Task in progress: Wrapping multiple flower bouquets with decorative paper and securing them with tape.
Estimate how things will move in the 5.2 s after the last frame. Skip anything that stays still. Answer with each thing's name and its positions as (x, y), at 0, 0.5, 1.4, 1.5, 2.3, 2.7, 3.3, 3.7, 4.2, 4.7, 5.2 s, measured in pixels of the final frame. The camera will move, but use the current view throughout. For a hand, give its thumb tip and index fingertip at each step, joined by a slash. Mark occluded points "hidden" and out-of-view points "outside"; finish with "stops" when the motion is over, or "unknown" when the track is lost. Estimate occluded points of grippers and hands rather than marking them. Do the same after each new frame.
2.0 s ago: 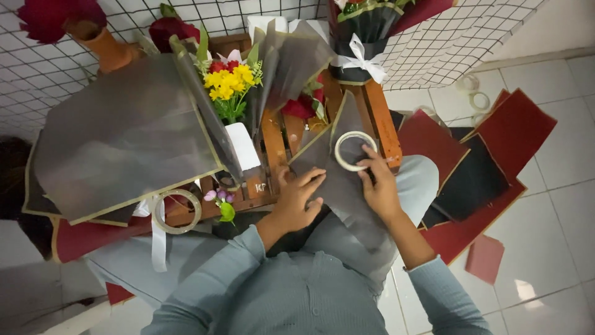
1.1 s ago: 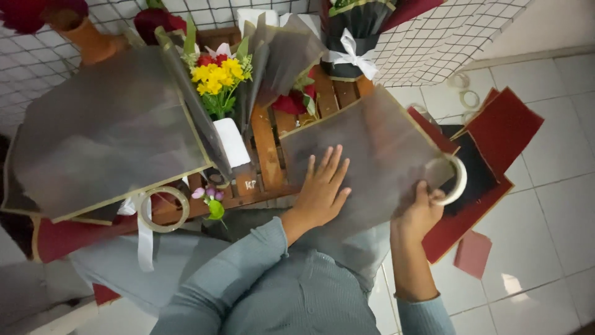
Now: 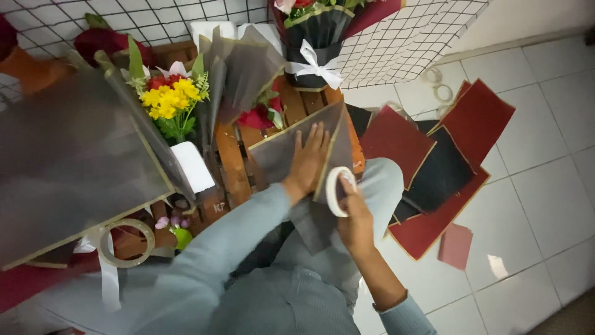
white tape roll: (340, 192) (309, 200) (322, 181) (321, 181) (300, 188) stops
clear tape roll: (126, 244) (126, 244) (126, 244) (126, 244) (129, 238) (129, 230) (152, 198) (160, 202) (176, 209) (175, 222) (164, 223)
gray gold-edged wrapping sheet: (311, 167) (310, 165) (308, 168) (305, 169) (284, 175) stops
left hand: (323, 155)/(328, 131) (302, 179)/(294, 178) (298, 183)/(293, 179) (296, 182)/(294, 180) (168, 258)/(151, 243) (158, 245)/(153, 240) (181, 221)/(182, 217) (177, 222)/(186, 218) (210, 227)/(207, 220) (210, 232)/(192, 196) (177, 227)/(175, 206)
right hand: (342, 200)/(341, 205) (314, 206)/(318, 214) (327, 206)/(329, 197) (326, 205)/(326, 193) (207, 241)/(199, 234) (183, 230)/(175, 224) (178, 201)/(179, 217) (192, 193)/(173, 181) (200, 191)/(194, 199) (190, 201)/(187, 206) (180, 234)/(177, 218)

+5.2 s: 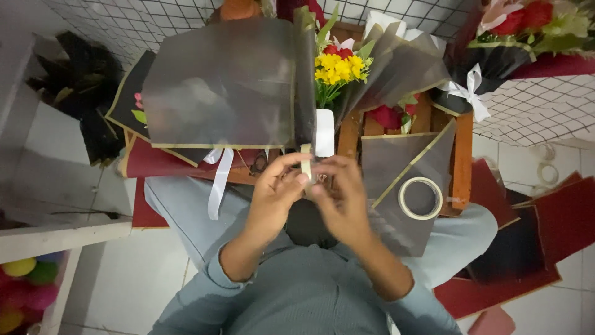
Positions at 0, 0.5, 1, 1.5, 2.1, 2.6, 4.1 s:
clear tape roll: (307, 169) (276, 172) (245, 185) (250, 179) (254, 181) (250, 179) (270, 131)
black-handled scissors: (290, 158) (290, 158) (290, 158) hidden hidden (324, 166) (337, 174)
left hand: (304, 178)/(306, 159) (284, 180)/(278, 167) (248, 180)/(237, 155) (256, 179)/(237, 147) (261, 179)/(244, 148) (256, 176)/(240, 147) (270, 139)/(262, 122)
right hand: (311, 184)/(312, 170) (274, 191)/(281, 198) (265, 186)/(261, 190) (266, 158)/(284, 158) (290, 155)/(305, 153) (338, 196)/(343, 157) (332, 192)/(347, 166)

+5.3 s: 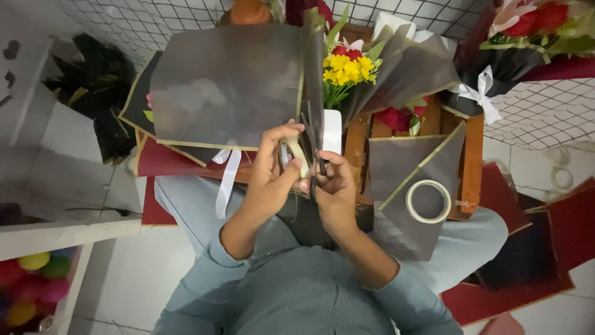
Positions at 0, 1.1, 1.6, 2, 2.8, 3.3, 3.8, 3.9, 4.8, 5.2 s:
clear tape roll: (294, 156) (302, 176) (304, 175) (303, 172) (295, 167) (297, 165) (305, 155) (306, 156) (301, 168) (301, 172)
black-handled scissors: (311, 158) (353, 157) (345, 155) (342, 154) (340, 156) (340, 154) (340, 155) (340, 157) (342, 167) (337, 168)
left hand: (301, 157)/(297, 134) (303, 161)/(310, 128) (310, 161)/(316, 124) (309, 160)/(316, 124) (297, 157)/(307, 128) (298, 159)/(311, 133) (306, 153)/(312, 133) (307, 153)/(314, 132) (303, 144)/(307, 143) (303, 152)/(305, 152)
right hand: (297, 183)/(318, 154) (375, 175)/(355, 148) (359, 173)/(348, 149) (357, 170)/(347, 146) (360, 171)/(346, 148) (363, 167)/(351, 149) (364, 171)/(352, 150) (361, 176)/(351, 149) (362, 191)/(351, 157) (357, 191)/(349, 161)

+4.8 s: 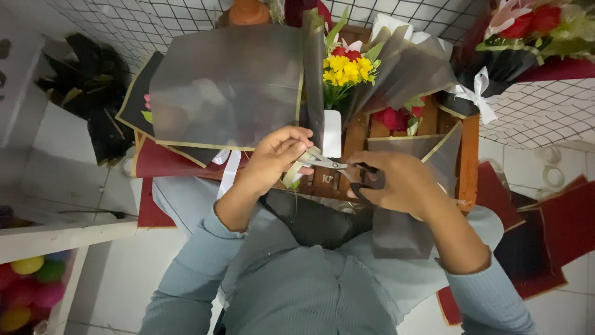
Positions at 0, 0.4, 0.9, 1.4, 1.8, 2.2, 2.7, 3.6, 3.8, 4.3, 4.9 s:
white tape roll: (427, 202) (427, 202) (427, 202) (427, 202) (427, 202) (427, 202) (427, 202) (427, 202) (427, 202) (427, 202) (427, 178)
clear tape roll: (300, 167) (300, 171) (302, 173) (288, 162) (289, 164) (294, 165) (299, 166) stops
black-handled scissors: (340, 167) (336, 167) (328, 170) (334, 151) (356, 142) (355, 144) (355, 149) (355, 158) stops
left hand: (302, 143)/(306, 143) (302, 152)/(305, 151) (303, 150)/(305, 151) (287, 137)/(289, 138) (305, 147)/(307, 146) (322, 145)/(331, 131) (387, 189)/(393, 168) (383, 205)/(403, 190) (383, 205)/(407, 186) (381, 207)/(400, 188) (373, 211)/(394, 201)
right hand: (361, 189)/(349, 156) (356, 190)/(348, 160) (347, 190)/(342, 163) (350, 178)/(347, 153) (348, 165)/(356, 167) (356, 157)/(354, 145) (398, 180)/(395, 182) (413, 181)/(417, 182) (410, 182)/(418, 182) (431, 153)/(439, 156) (434, 180)/(441, 174)

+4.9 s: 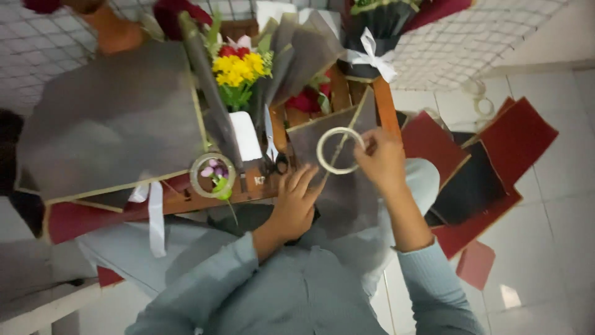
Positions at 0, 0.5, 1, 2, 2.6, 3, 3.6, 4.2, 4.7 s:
white tape roll: (340, 151) (238, 74) stops
gray gold-edged wrapping sheet: (339, 167) (339, 167) (342, 171) (392, 107) (406, 115) (405, 108) (406, 105) (395, 115) (409, 111)
bouquet with yellow flowers: (240, 80) (242, 83) (251, 81) (282, 62) (322, 79) (349, 67) (355, 63) (347, 74) (339, 78)
left hand: (310, 196)/(326, 180) (252, 143)/(211, 126) (268, 128)/(232, 122) (296, 156)/(272, 124) (324, 159)/(265, 97) (264, 144)/(278, 140) (268, 140)/(278, 135) (301, 158)/(291, 111) (297, 176)/(308, 138)
right hand: (359, 149)/(363, 141) (319, 136)/(328, 130) (356, 165)/(370, 159) (336, 122)/(333, 99) (300, 147)/(342, 102) (322, 131)/(366, 98) (328, 131)/(370, 101) (320, 140)/(368, 110) (326, 143)/(364, 107)

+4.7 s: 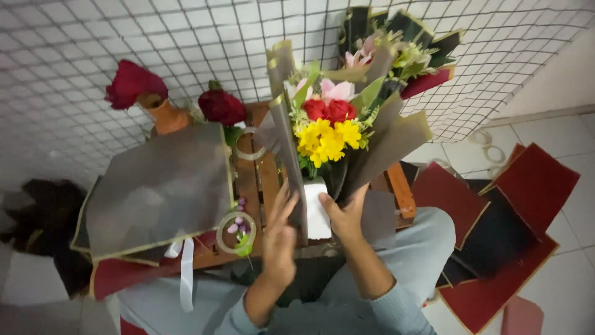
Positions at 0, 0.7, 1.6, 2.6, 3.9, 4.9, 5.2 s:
gray gold-edged wrapping sheet: (377, 167) (368, 170) (373, 160) (365, 158) (374, 154) (340, 140) (337, 157)
bouquet with yellow flowers: (327, 141) (308, 156) (308, 167) (260, 136) (317, 164) (280, 143) (247, 138)
left hand: (292, 226)/(302, 193) (312, 231)/(305, 208) (307, 246)/(293, 214) (298, 236)/(262, 182) (332, 240)/(289, 183) (314, 232)/(279, 181) (287, 222)/(250, 186)
right hand: (322, 196)/(354, 163) (333, 188)/(344, 165) (342, 193)/(341, 177) (382, 164)/(383, 160) (332, 192)/(370, 156) (343, 193)/(339, 172) (355, 188)/(355, 176)

